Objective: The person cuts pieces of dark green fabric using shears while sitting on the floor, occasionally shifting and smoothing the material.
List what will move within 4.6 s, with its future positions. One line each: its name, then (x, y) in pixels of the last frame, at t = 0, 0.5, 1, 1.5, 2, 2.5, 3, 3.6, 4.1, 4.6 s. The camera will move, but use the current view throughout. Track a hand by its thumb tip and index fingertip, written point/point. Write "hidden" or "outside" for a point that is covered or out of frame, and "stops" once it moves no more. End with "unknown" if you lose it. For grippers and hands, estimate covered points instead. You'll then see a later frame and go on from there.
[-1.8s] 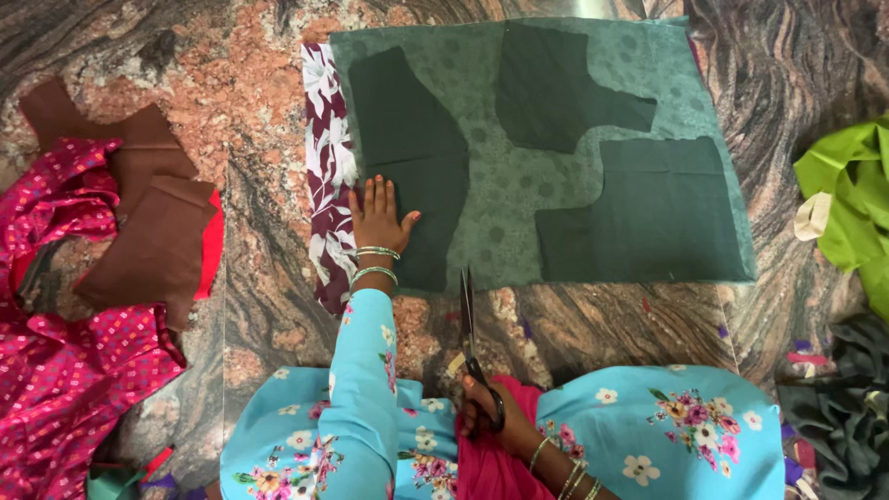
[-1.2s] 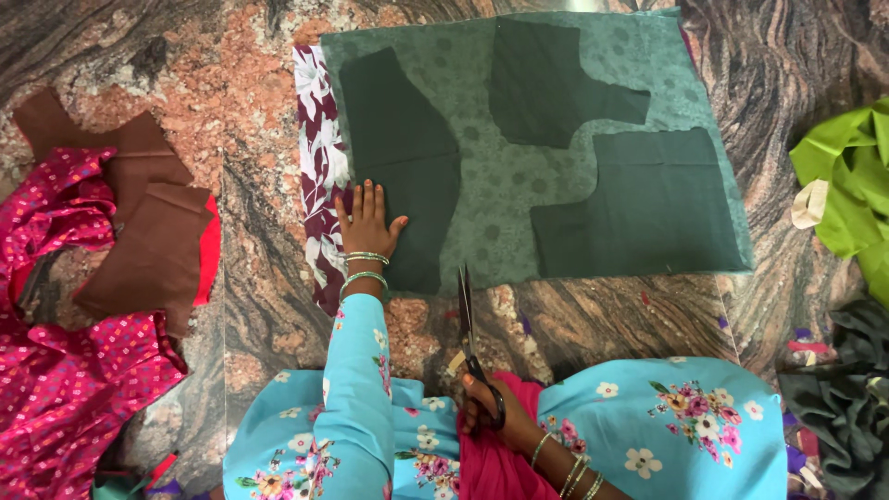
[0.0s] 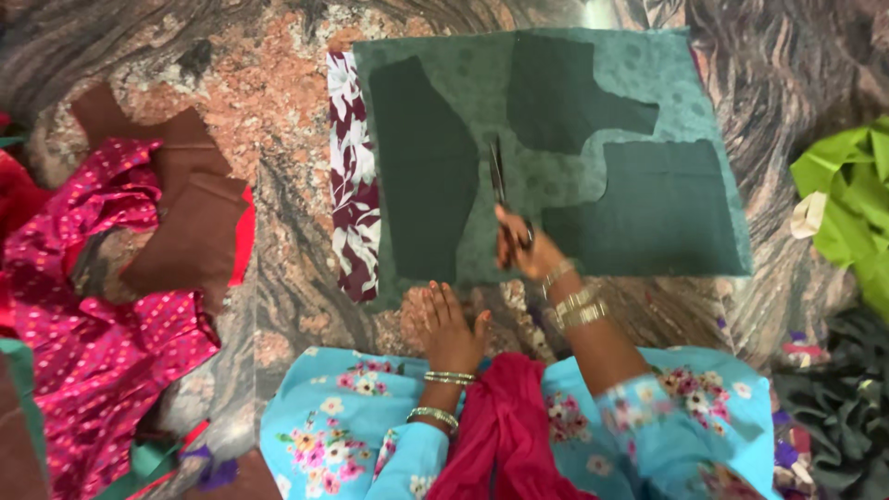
black-handled metal shears: (503, 203) (507, 260) (511, 304) (479, 305) (430, 286) (414, 282) (407, 281) (403, 259) stops
left hand: (486, 313)/(442, 285) (479, 325)/(434, 294) (480, 331)/(438, 304) (507, 348)/(499, 340) (436, 310)/(429, 313) (413, 308)/(410, 297) (415, 309)/(410, 296) (462, 260)/(464, 251) (579, 159)/(578, 144) (591, 147)/(588, 139)
right hand: (503, 211)/(509, 242) (507, 276)/(509, 299) (509, 335)/(518, 355) (488, 360)/(485, 353) (431, 351)/(440, 336) (424, 341)/(426, 320) (550, 353)/(558, 324) (687, 264)/(687, 259) (661, 236)/(664, 233) (654, 227)/(652, 225)

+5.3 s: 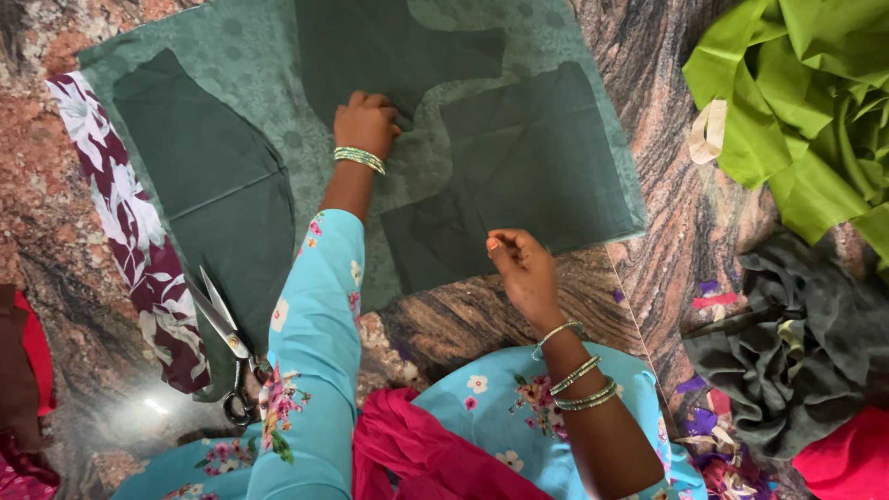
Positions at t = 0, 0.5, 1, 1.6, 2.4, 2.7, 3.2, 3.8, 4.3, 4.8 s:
dark green curved bodice piece with narrow strap: (371, 49) (372, 49) (369, 50) (374, 44) (382, 55) (386, 65) (376, 93) (388, 26) (392, 84) (388, 90)
left hand: (396, 131)/(393, 118) (387, 128)/(388, 115) (392, 129)/(388, 119) (379, 87)/(370, 73) (326, 61)/(340, 34) (314, 38)/(322, 3) (294, 45)/(297, 14) (274, 76)/(276, 33) (340, 148)/(344, 120) (331, 162)/(339, 131)
right hand: (489, 241)/(491, 236) (492, 239)/(492, 235) (490, 239)/(491, 234) (472, 163)/(465, 153) (431, 95)/(434, 108) (429, 99)/(400, 122) (394, 86)/(387, 87) (414, 7)/(414, 4) (437, 129)/(444, 99) (445, 148)/(452, 121)

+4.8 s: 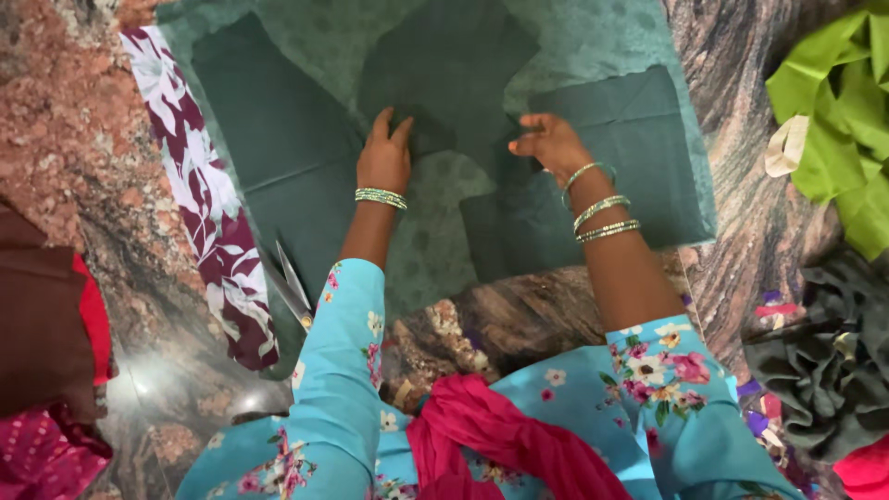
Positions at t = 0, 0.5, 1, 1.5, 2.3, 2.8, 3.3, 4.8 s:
dark green curved bodice piece with narrow strap: (450, 81) (457, 82) (450, 49) (449, 71) (445, 70) (441, 77) (436, 72) (426, 56)
left hand: (397, 151)/(410, 121) (385, 99)/(387, 87) (360, 19)/(367, 2) (362, 70)/(365, 50) (372, 76)/(368, 59) (369, 96)/(360, 87) (372, 94)/(359, 84) (339, 85)/(329, 59)
right hand: (513, 148)/(521, 121) (519, 153)/(526, 122) (542, 86)/(513, 58) (520, 114)/(495, 83) (546, 36)/(549, 34) (497, 28)/(511, 14) (493, 21)/(502, 12) outside

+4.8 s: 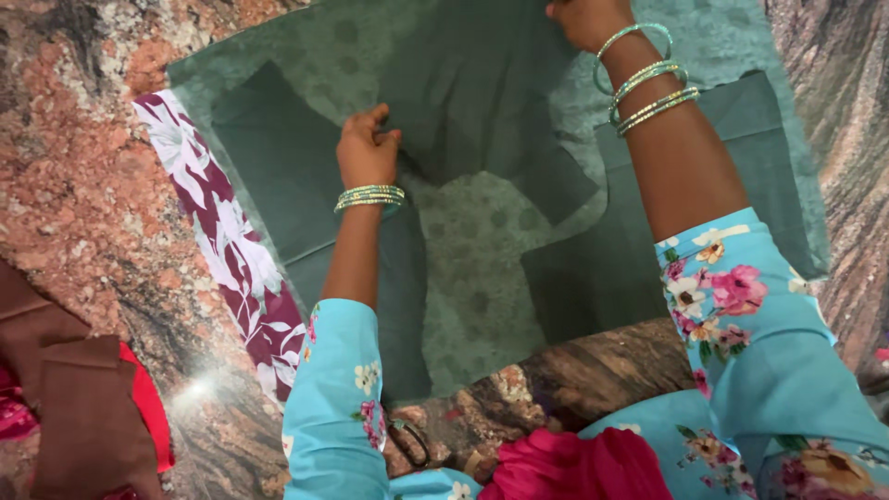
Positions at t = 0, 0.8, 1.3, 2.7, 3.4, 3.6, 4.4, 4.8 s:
left hand: (394, 134)/(383, 109) (411, 163)/(399, 137) (528, 221)/(524, 204) (553, 209)/(551, 191) (515, 170)/(459, 133) (518, 174)/(458, 131) (613, 483)/(589, 464) outside/(602, 489)
right hand: (550, 8)/(562, 5) (553, 30)/(557, 20) (594, 101)/(610, 75) (655, 259)/(652, 251) (659, 256)/(657, 250) (657, 253)/(655, 247) (608, 334)/(608, 318) (585, 422)/(582, 397)

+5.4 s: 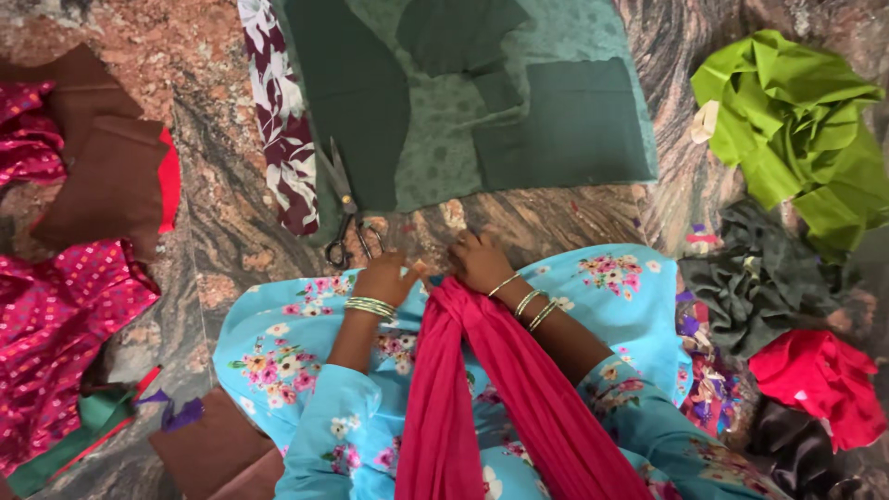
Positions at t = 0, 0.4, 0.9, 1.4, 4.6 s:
left hand: (422, 268)/(402, 258) (430, 276)/(412, 262) (425, 282)/(409, 263) (425, 281)/(409, 262) (346, 41)/(322, 18)
right hand: (456, 270)/(451, 249) (453, 272)/(448, 249) (453, 270)/(447, 250) (453, 269)/(447, 250) outside

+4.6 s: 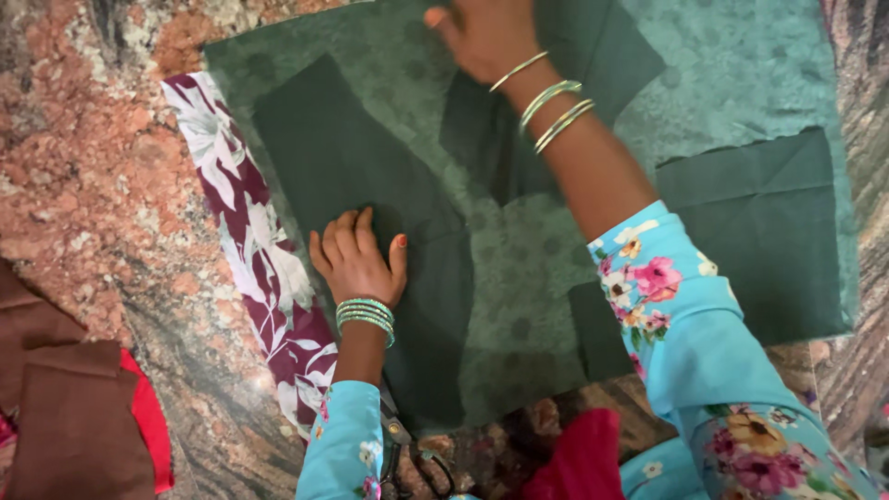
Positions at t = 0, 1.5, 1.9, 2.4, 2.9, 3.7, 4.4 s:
dark green curved bodice piece with narrow strap: (549, 90) (504, 105) stops
left hand: (401, 236)/(364, 209) (399, 236)/(344, 194) (396, 239)/(339, 197) (393, 238)/(332, 201) (523, 428)/(500, 393) (573, 418)/(556, 377) (560, 419)/(536, 380)
right hand: (428, 15)/(447, 5) (764, 139)/(807, 90) (762, 150)/(815, 98) (663, 373)/(672, 330) (590, 431)/(594, 387) (584, 420)/(599, 377) (578, 419)/(593, 375)

